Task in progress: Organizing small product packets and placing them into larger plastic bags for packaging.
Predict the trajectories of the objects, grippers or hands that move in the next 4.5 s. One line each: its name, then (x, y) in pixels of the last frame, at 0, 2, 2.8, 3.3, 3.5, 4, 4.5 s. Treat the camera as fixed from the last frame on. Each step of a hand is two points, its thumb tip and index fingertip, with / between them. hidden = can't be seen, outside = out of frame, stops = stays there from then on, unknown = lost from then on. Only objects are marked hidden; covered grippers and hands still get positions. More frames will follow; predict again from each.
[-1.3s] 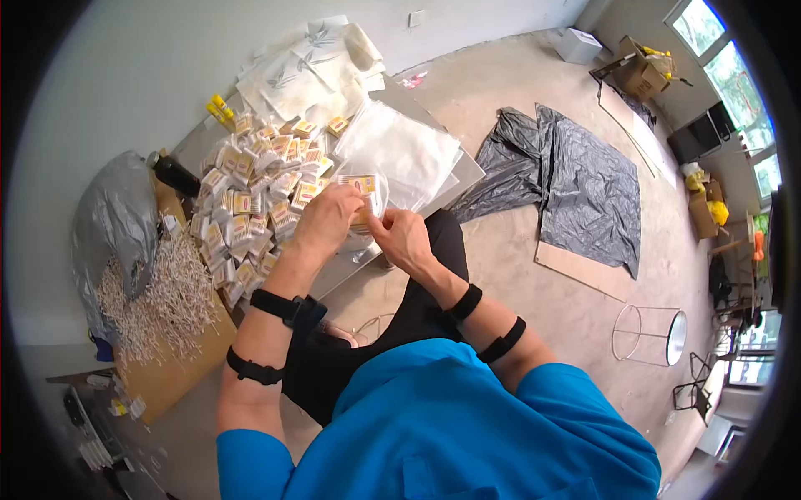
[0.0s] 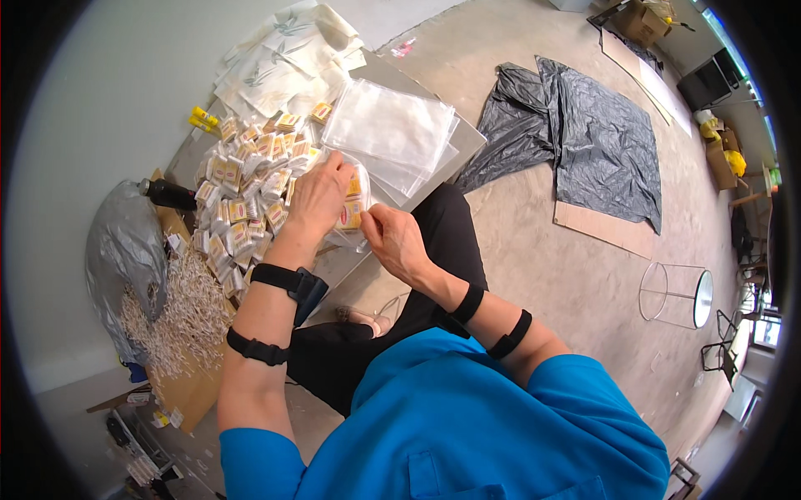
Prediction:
clear plastic bag filled with cotton swab packets: (352, 203) (340, 196) (288, 242) (294, 245) stops
left hand: (341, 189)/(347, 172) (340, 206)/(321, 202) (237, 261)/(239, 266) (243, 266)/(245, 269) stops
right hand: (363, 215)/(372, 229) (348, 244)/(348, 237) (360, 270)/(347, 241) (357, 272)/(334, 240) (356, 276)/(330, 245) (347, 282)/(321, 250) (346, 283)/(319, 251)

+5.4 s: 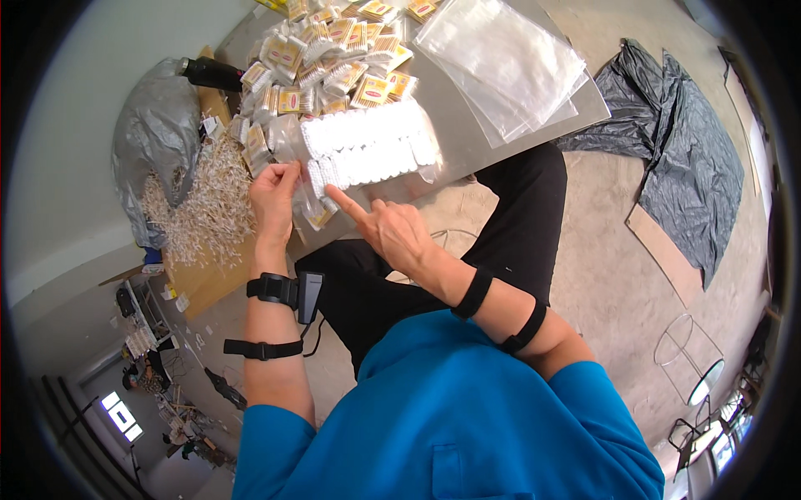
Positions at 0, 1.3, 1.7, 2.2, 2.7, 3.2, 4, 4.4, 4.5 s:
clear plastic bag filled with cotton swab packets: (363, 147) (354, 156) (351, 157) (342, 173) (347, 178) (355, 172) (359, 167) (368, 147) (371, 143)
left hand: (295, 165)/(296, 170) (294, 177)/(297, 179) (292, 178)/(295, 182) (283, 192)/(286, 194) (285, 195)/(291, 194) (292, 190)/(296, 191) (297, 190)/(300, 192) (324, 167)/(325, 168) (334, 159)/(335, 157)
right hand: (367, 224)/(336, 184) (415, 173)/(390, 142) (411, 174)/(388, 141) (402, 191)/(383, 149) (403, 192)/(386, 152) (402, 195)/(368, 152) (378, 195)/(342, 153) (395, 161)/(384, 138) (407, 155)/(398, 134)

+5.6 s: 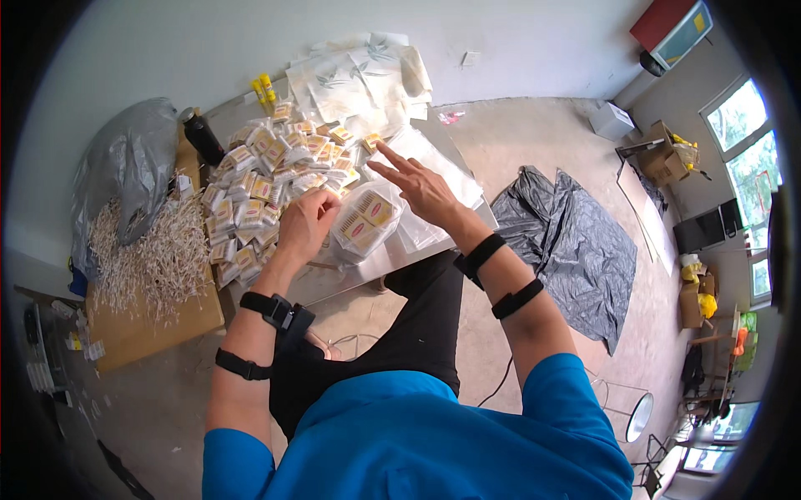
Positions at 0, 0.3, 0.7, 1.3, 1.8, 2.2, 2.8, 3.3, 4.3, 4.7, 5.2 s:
clear plastic bag filled with cotton swab packets: (367, 221) (358, 225) (370, 223) (363, 226) (359, 232) (357, 231) (357, 229) (367, 225) (346, 257) stops
left hand: (335, 208)/(334, 203) (329, 211)/(326, 204) (379, 270)/(377, 230) (366, 267)/(362, 232) (363, 262)/(360, 237) (359, 261)/(357, 239) (361, 246)/(358, 237) (354, 252)/(352, 245) (309, 246)/(308, 244) (304, 251)/(302, 247) (293, 240)/(294, 237)
right hand: (410, 182)/(379, 158) (401, 196)/(359, 176) (392, 210)/(365, 192) (370, 222)/(373, 214) (373, 227)/(375, 210) (366, 230)/(372, 208) (371, 218)/(377, 206) (402, 217)/(372, 182) (383, 242)/(382, 226) (392, 235)/(388, 226) (404, 208)/(400, 207)

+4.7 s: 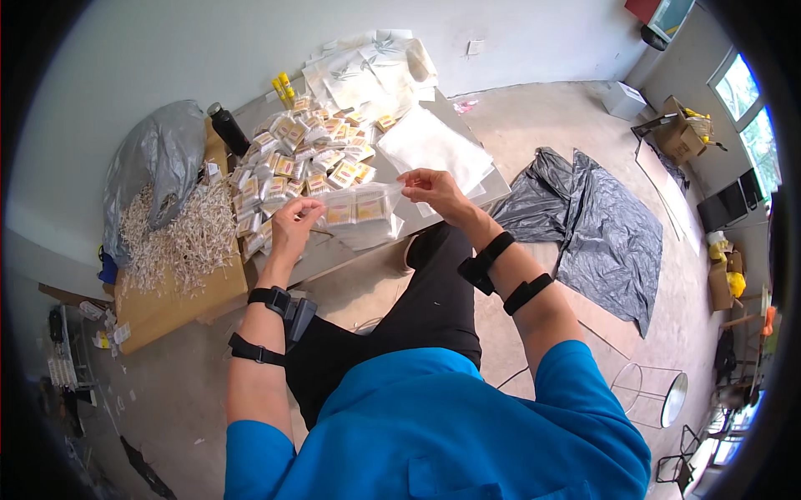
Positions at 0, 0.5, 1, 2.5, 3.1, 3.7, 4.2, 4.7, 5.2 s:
clear plastic bag filled with cotton swab packets: (359, 214) (357, 209) (349, 190) (369, 198) stops
left hand: (322, 209)/(321, 207) (310, 192)/(311, 191) (295, 158)/(296, 158) (363, 191)/(360, 189) (364, 178)/(359, 180) stops
right hand: (403, 191)/(400, 184) (409, 158)/(406, 160) (400, 116)/(395, 123) (390, 181)/(390, 181) (391, 173)/(392, 174) (392, 178)/(394, 180) (390, 175)/(391, 173) (386, 177)/(389, 175) (378, 180)/(381, 176)

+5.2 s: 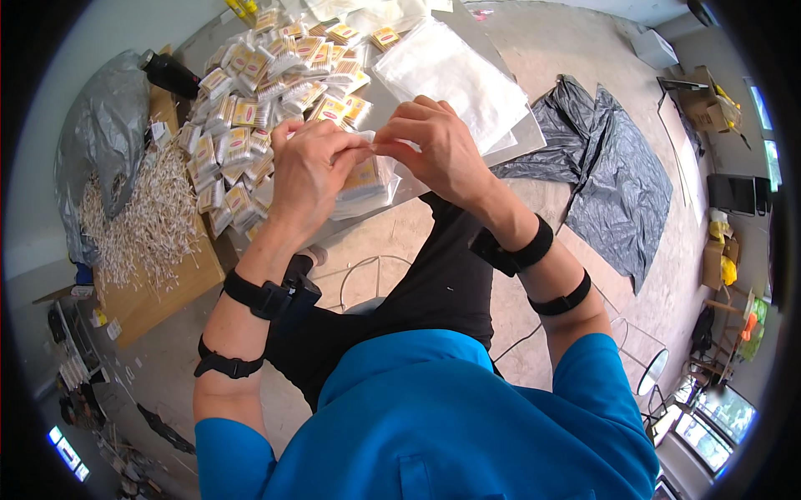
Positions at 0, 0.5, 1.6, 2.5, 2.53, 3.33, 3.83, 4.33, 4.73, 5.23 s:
clear plastic bag filled with cotton swab packets: (363, 179) (355, 178) (357, 178) (347, 180) (348, 180) (345, 182) (340, 179) (337, 182) (335, 182) (328, 183)
left hand: (362, 154)/(359, 150) (340, 160)/(336, 157) (345, 158)/(341, 160) (324, 167)/(318, 165) (324, 166)/(319, 165) (321, 168)/(314, 164) (306, 170)/(298, 167) (299, 169)/(296, 166) (305, 170)/(301, 167) (289, 176)/(282, 172)
right hand: (382, 151)/(386, 143) (381, 143)/(386, 140) (380, 147)/(385, 142) (368, 150)/(369, 147) (368, 149)/(370, 147) (355, 153)/(355, 148) (358, 149)/(361, 144) (334, 162)/(337, 151) (333, 161)/(337, 153) (325, 164)/(328, 158)

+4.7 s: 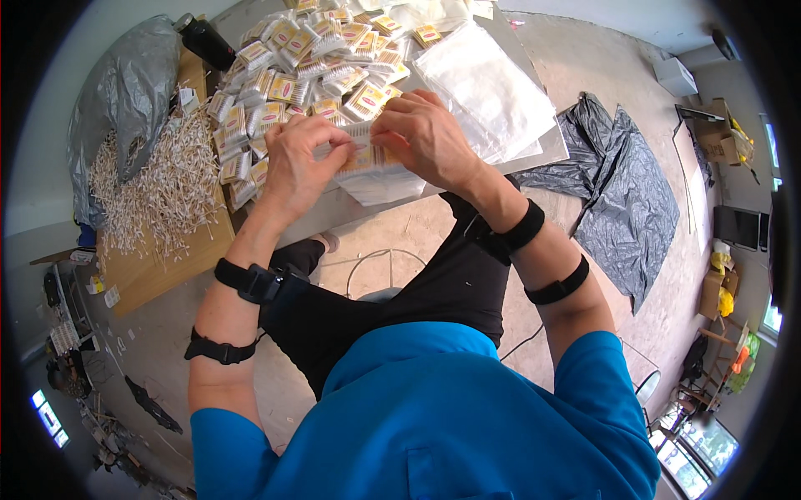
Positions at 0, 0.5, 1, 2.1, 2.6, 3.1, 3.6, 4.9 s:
clear plastic bag filled with cotton swab packets: (376, 165) (369, 165) (367, 166) (363, 166) (361, 168) (357, 169) (356, 181) (362, 186)
left hand: (346, 149)/(342, 146) (329, 153)/(323, 148) (328, 151)/(322, 148) (321, 158)/(320, 150) (325, 157)/(322, 152) (317, 159)/(318, 150) (322, 177)/(323, 164) (331, 190)/(330, 182)
right hand: (376, 144)/(381, 137) (368, 145)/(372, 140) (362, 147)/(367, 140) (356, 150)/(358, 143) (348, 154)/(353, 147) (341, 159)/(348, 148) (360, 186)/(366, 170) (387, 191)/(393, 188)

